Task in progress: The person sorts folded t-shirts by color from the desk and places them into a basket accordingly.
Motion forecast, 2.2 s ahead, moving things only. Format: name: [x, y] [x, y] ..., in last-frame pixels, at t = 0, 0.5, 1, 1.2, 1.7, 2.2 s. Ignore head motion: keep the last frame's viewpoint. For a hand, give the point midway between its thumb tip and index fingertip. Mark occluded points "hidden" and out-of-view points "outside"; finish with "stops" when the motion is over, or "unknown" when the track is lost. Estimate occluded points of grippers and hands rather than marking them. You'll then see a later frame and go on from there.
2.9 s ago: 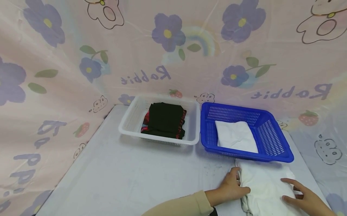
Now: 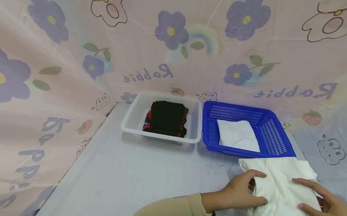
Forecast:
folded off-white t-shirt: [282, 191] [278, 173] [264, 141] [258, 131] [245, 123] [245, 129]
left hand: [270, 189] [261, 166] [247, 132] [242, 123] [231, 117] [231, 122]
right hand: [298, 191] [297, 172] [283, 139] [276, 128] [261, 120] [259, 125]

